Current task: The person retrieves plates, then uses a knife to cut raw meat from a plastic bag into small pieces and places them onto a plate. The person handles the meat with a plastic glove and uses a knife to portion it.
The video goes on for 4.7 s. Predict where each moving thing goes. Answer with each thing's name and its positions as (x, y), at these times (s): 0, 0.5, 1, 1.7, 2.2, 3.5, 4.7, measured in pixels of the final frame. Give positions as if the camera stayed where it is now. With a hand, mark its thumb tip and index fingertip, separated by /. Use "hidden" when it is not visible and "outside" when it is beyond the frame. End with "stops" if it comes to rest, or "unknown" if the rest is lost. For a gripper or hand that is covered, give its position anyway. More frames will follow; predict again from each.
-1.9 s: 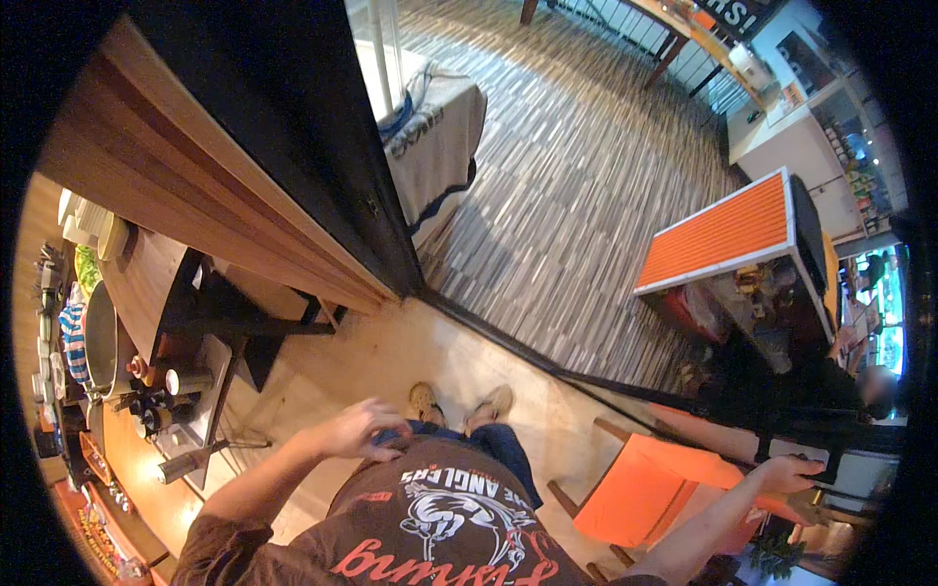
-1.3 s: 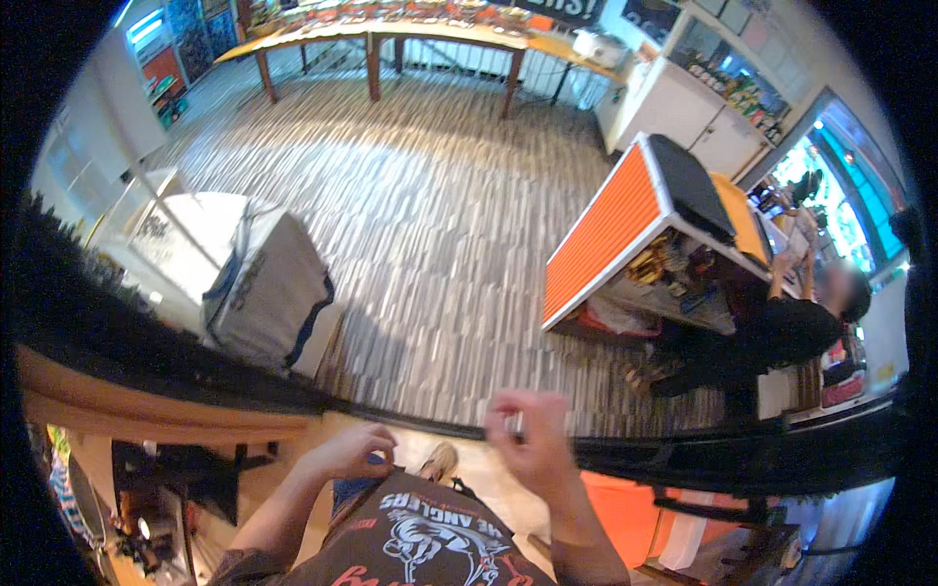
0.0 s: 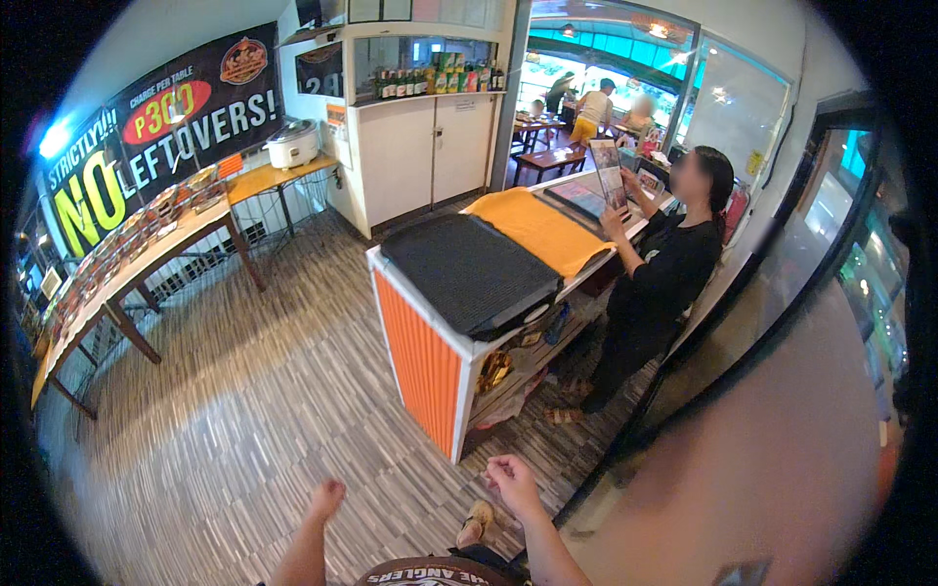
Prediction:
gray square plate: hidden hidden hidden hidden hidden (438, 213) (513, 342)
left hand: (343, 486)/(340, 487) (314, 452)/(316, 458) (408, 226)/(404, 226) (418, 244)/(413, 236) (399, 245)/(396, 239) (316, 385)/(316, 390) (421, 400)/(420, 407)
right hand: (490, 464)/(488, 462) (534, 340)/(533, 345) (527, 329)/(532, 343) (541, 321)/(561, 328) (492, 460)/(501, 462) (505, 232)/(491, 250) (542, 416)/(540, 426)

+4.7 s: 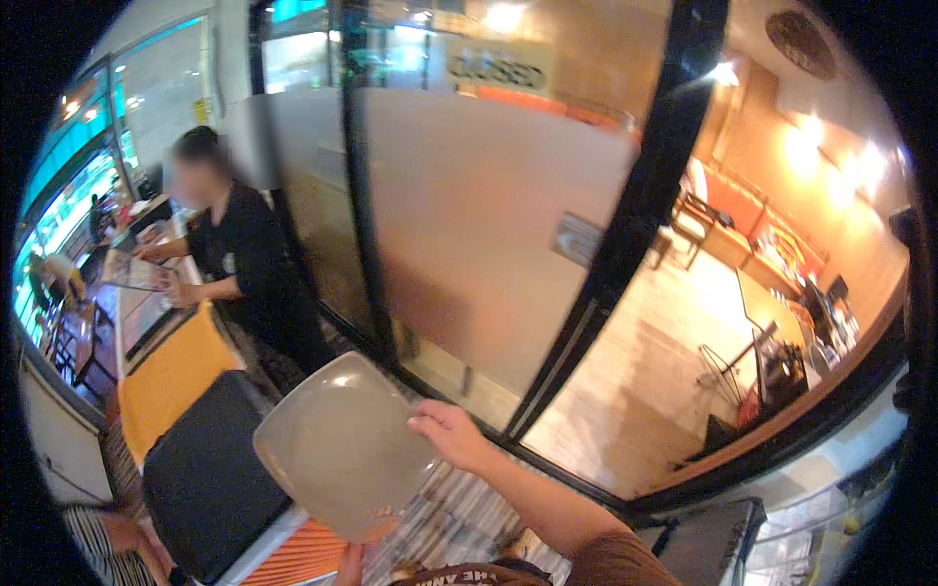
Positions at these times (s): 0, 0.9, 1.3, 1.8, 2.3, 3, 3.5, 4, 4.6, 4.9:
gray square plate: (349, 444) (689, 355) (741, 316) (754, 324) (771, 316) stops
pink square plate: hidden (688, 323) (709, 255) (684, 241) (735, 219) (770, 304) (788, 333) stops
left hand: (366, 547)/(372, 548) (657, 331)/(659, 345) (676, 250)/(677, 263) (658, 239)/(657, 250) (713, 209)/(713, 219) (771, 275)/(765, 284) (764, 291)/(760, 291) (796, 328)/(795, 329) (835, 389)/(837, 397) (832, 396)/(831, 400)
right hand: (413, 417)/(418, 421) (713, 369)/(708, 374) (751, 334)/(748, 335) (755, 334)/(751, 332) (734, 247)/(729, 251) (764, 301)/(763, 302) (733, 316)/(726, 316) (765, 323)/(758, 325) (788, 317)/(786, 317) (806, 321)/(804, 323)

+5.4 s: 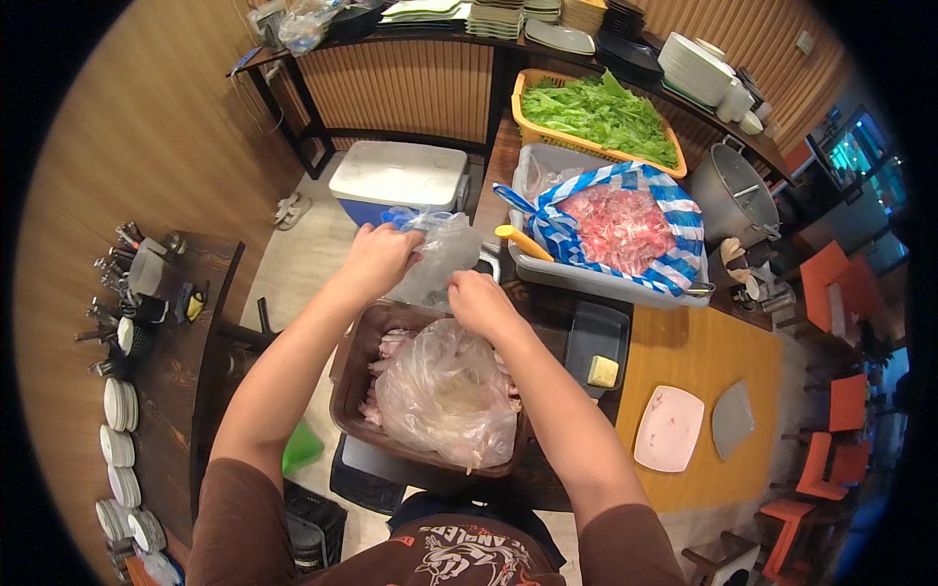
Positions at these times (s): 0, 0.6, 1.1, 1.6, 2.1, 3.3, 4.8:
clear plastic bag: (440, 258) (587, 230) (665, 288) (694, 250) (672, 241) (662, 224) (631, 227)
left hand: (416, 258)/(414, 245) (548, 278)/(549, 258) (614, 349)/(610, 316) (477, 410)/(460, 377) (377, 554)/(372, 557) outside (413, 577)/(412, 576)
right hand: (455, 291)/(453, 288) (565, 242)/(559, 232) (665, 280)/(680, 259) (690, 256)/(697, 237) (652, 240)/(662, 209) (638, 230)/(628, 206) (627, 239)/(620, 223)

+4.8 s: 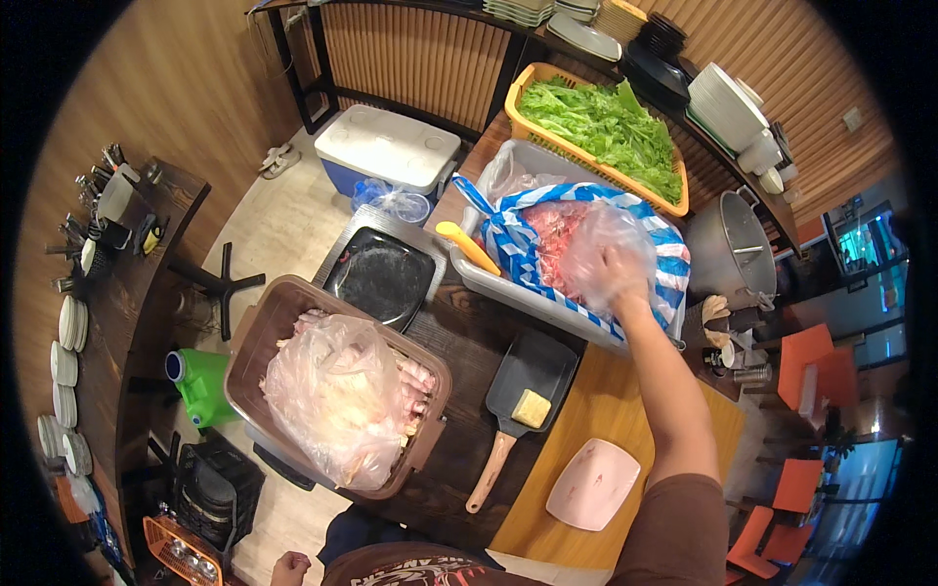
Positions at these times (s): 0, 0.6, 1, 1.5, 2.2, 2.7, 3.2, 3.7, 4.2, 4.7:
clear plastic bag: (608, 256) (617, 301) (683, 294) (598, 274) (659, 269) (747, 449) (590, 496) (595, 447) (610, 457) (599, 477)
small piece of raw meat: hidden hidden hidden hidden hidden (719, 438) (581, 482) (564, 434) (577, 436) (577, 436)
left hand: (302, 562)/(302, 560) (299, 543)/(300, 545) (296, 538)/(297, 541) (284, 523)/(286, 524) (290, 534)/(292, 534) (301, 510)/(303, 511) (303, 504)/(302, 503) (292, 524)/(289, 522) (464, 540)/(467, 527) (567, 503)/(568, 496)
right hand: (599, 269)/(597, 248) (613, 309)/(614, 295) (666, 301)/(670, 290) (596, 282)/(600, 272) (634, 283)/(637, 264) (726, 440)/(713, 419) (578, 489)/(586, 473) (573, 448)/(581, 439) (582, 454)/(597, 440) (599, 510)/(622, 507)

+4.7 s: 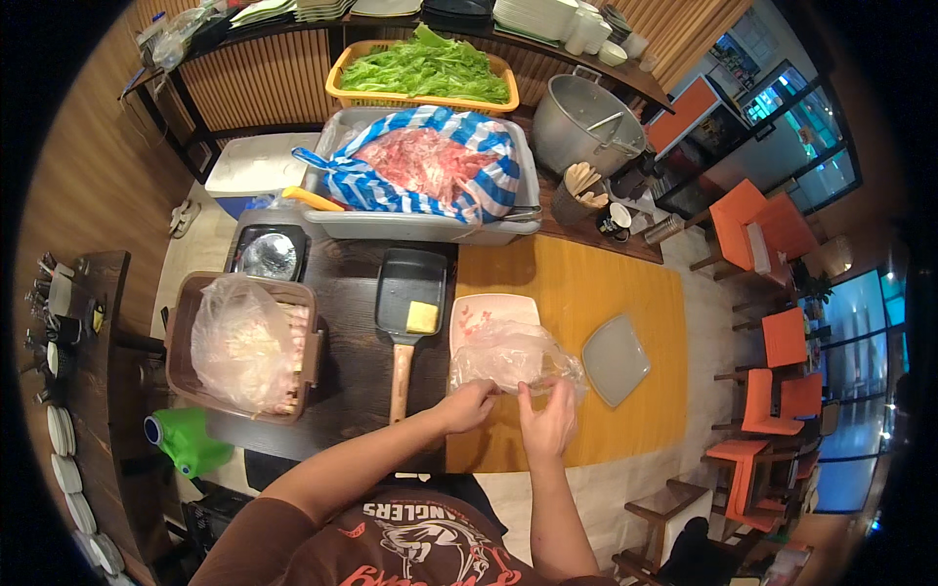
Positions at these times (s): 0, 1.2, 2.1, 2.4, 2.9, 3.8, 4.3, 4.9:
clear plastic bag: (513, 360) (419, 285) (414, 333) (413, 318) (377, 310) (418, 175) (389, 196) (419, 223)
yellow-handled knife: (321, 204) (321, 204) (321, 204) (321, 204) (342, 184) (518, 187) (512, 188) (518, 120)
left hand: (494, 397)/(496, 392) (438, 300)/(440, 292) (467, 333)/(470, 322) (414, 284)/(454, 271) (342, 277)/(398, 267) (440, 142)/(448, 143) (416, 178)/(410, 168) (446, 209)/(454, 193)
right hand: (524, 391)/(549, 383) (388, 362)/(408, 350) (437, 327)/(443, 318) (327, 240)/(334, 224) (333, 155)/(330, 149) (528, 193)/(551, 202) (534, 196)/(545, 197) (522, 100)/(541, 103)

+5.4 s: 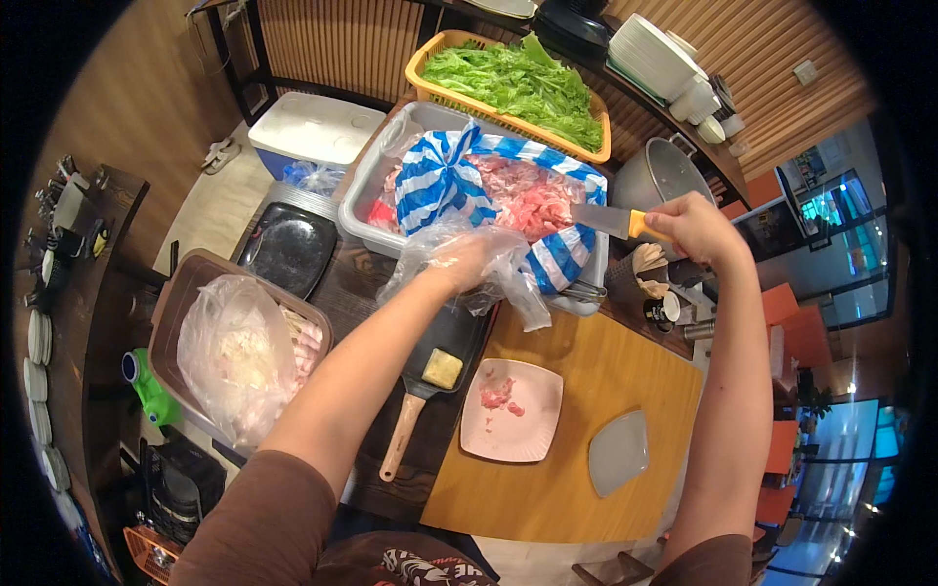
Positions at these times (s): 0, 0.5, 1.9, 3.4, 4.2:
clear plastic bag: (466, 267) (513, 272) (442, 268) (515, 270) (503, 253)
yellow-handled knife: (627, 223) (661, 262) (620, 245) (627, 308) (623, 273)
left hand: (506, 258)/(516, 243) (543, 267)/(536, 240) (463, 252)/(464, 243) (543, 251)/(537, 240) (538, 237)/(527, 229)
right hand: (650, 219)/(653, 224) (681, 274)/(680, 262) (640, 246)/(646, 234) (636, 325)/(638, 312) (634, 286)/(638, 290)

